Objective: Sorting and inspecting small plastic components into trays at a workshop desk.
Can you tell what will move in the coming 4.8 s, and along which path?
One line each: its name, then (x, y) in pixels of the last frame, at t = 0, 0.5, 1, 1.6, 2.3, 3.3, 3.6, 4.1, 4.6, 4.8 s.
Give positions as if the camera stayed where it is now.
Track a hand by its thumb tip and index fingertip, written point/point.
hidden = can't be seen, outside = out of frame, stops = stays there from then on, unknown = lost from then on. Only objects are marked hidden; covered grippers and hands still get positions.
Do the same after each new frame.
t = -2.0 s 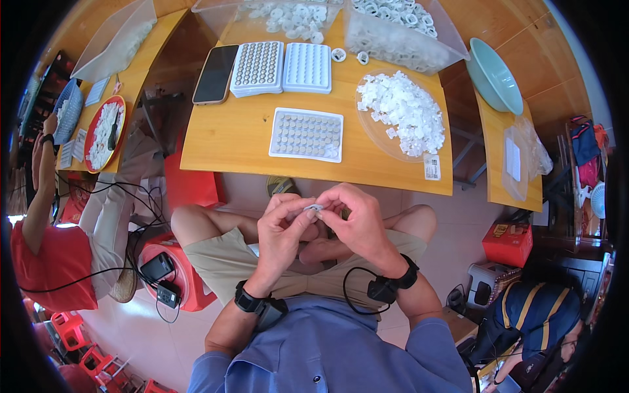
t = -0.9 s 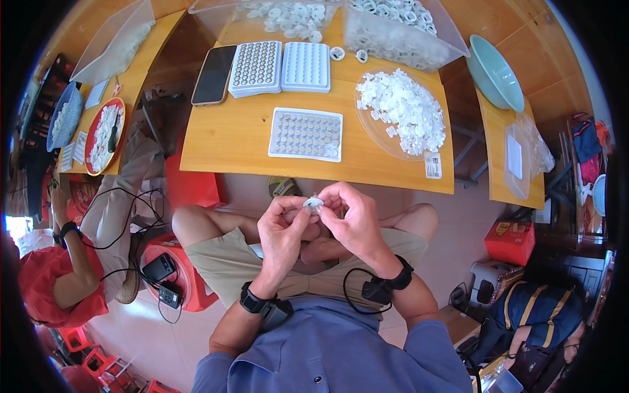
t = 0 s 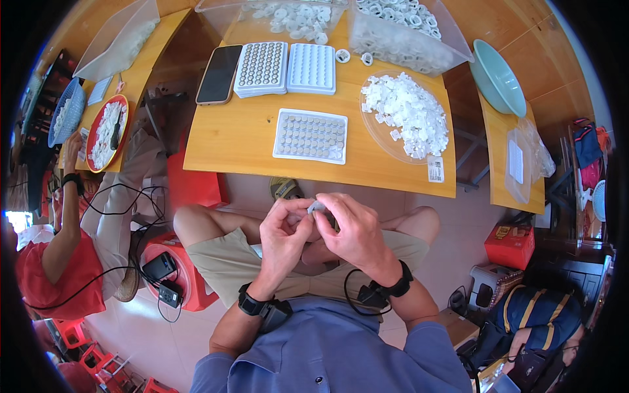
round white plastic LED housing: (316, 206) (316, 209) (317, 200) (300, 193) outside stops
round white plastic LED housing: (342, 56) (342, 56) (342, 56) (342, 56) (342, 56) (308, 208) (310, 212) (299, 206) stops
silver button cell battery: hidden hidden hidden hidden hidden hidden hidden hidden (326, 154) (321, 174)
left hand: (310, 216)/(311, 202) (309, 218)/(312, 206) (311, 207)/(306, 201) (294, 201)/(289, 196) (289, 209)/(291, 205) (292, 201)/(303, 184) (298, 211)/(311, 197) (286, 206)/(298, 191) stops
right hand: (322, 211)/(323, 198) (323, 213)/(325, 201) (325, 206)/(326, 201) (306, 201)/(307, 197) (354, 16)/(351, 11) (317, 196)/(313, 190) (319, 202)/(316, 197) (331, 149)/(329, 146) (333, 150)/(332, 150) (326, 175)/(328, 171)

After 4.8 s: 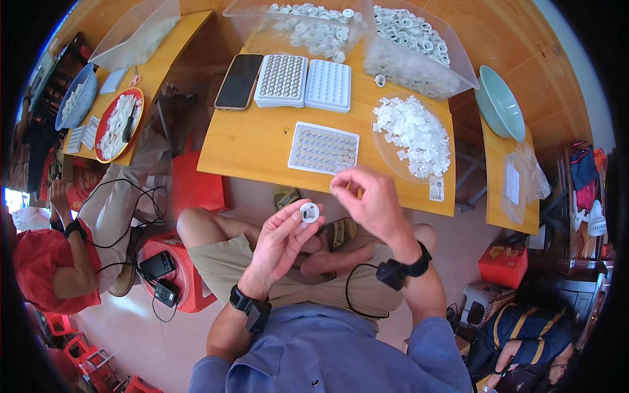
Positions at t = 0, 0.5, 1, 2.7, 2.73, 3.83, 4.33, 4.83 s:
silver button cell battery: (333, 187) (314, 212) hidden hidden hidden hidden hidden hidden
right hand: (337, 188)/(339, 184) (323, 214)/(323, 212) (320, 217)/(319, 213) (316, 212)/(316, 208) (316, 212)/(317, 208) (318, 212)/(318, 207) (317, 215)/(317, 211) (406, 161)/(404, 153)

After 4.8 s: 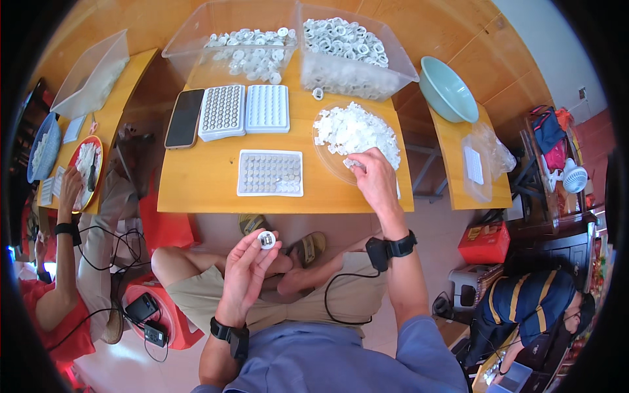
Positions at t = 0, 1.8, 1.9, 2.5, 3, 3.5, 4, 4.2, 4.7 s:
round white plastic LED housing: (266, 240) (279, 242) (278, 242) (278, 243) (277, 244) (278, 244) (278, 240) stops
small white plastic battery cover: (348, 162) (288, 233) (285, 236) (280, 242) (279, 243) (280, 243) (280, 240) stops
left hand: (255, 241)/(263, 230) (266, 242)/(277, 232) (265, 242)/(276, 232) unknown
right hand: (356, 167)/(353, 159) (295, 229)/(291, 226) (293, 231)/(290, 228) (284, 239)/(282, 235) (285, 239)/(282, 234) (286, 243)/(283, 237) (287, 238)/(284, 234) (288, 237)/(285, 231) (281, 240)/(281, 229)

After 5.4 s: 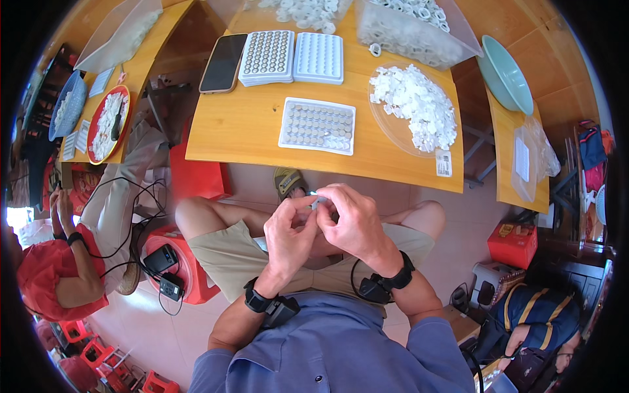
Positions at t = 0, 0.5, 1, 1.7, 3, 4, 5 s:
round white plastic LED housing: (316, 202) (316, 198) (316, 188) (313, 166) hidden hidden hidden
round white plastic LED housing: (375, 49) (375, 49) (375, 49) (375, 49) (314, 156) (302, 201) (306, 200)
left hand: (315, 212)/(312, 199) (311, 206)/(305, 197) (309, 195)/(304, 187) (298, 194)/(294, 184) (287, 183)/(296, 164) (289, 201)/(299, 188) (293, 198)/(306, 187)
right hand: (322, 205)/(322, 192) (326, 203)/(328, 195) (325, 198)/(326, 193) (325, 159)/(323, 156) (325, 148)/(325, 148) (336, 134)/(335, 131) (314, 199)/(314, 197)

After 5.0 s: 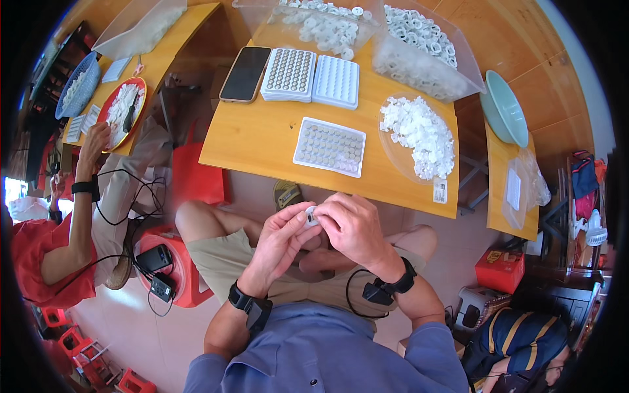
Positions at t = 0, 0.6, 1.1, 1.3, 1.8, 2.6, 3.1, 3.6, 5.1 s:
silver button cell battery: hidden hidden (331, 162) (330, 171) (308, 210) hidden hidden hidden hidden
right hand: (321, 215)/(321, 213) (338, 161)/(341, 160) (336, 162)/(339, 159) (336, 171)/(337, 168) (316, 211)/(317, 208) (318, 214)/(319, 213) (319, 217)/(319, 211) (320, 217)/(321, 210) (378, 172)/(376, 166)

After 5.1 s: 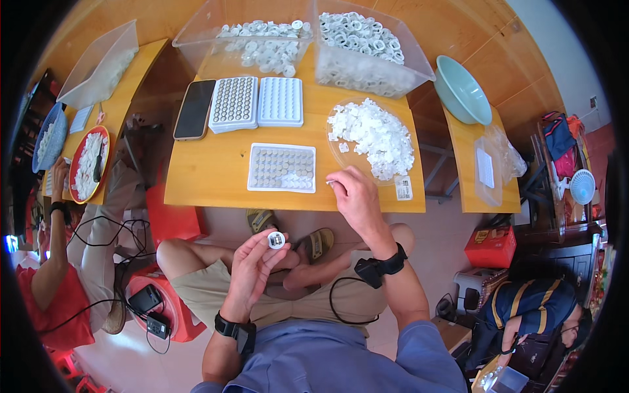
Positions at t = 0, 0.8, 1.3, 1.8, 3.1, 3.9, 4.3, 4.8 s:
small white plastic battery cover: (330, 183) (339, 188) (291, 233) (283, 239) stops
left hand: (263, 238)/(275, 230) (263, 239)/(276, 230) (267, 239)/(279, 230) (266, 239)/(280, 230) (273, 240)/(278, 232) (276, 242)/(279, 229) stops
right hand: (336, 183)/(333, 178) (338, 191)/(335, 185) (297, 231)/(291, 224) (293, 238)/(287, 231) (292, 241)/(288, 237) (294, 239)/(290, 234) (299, 251)/(287, 247) (297, 239)/(294, 229)

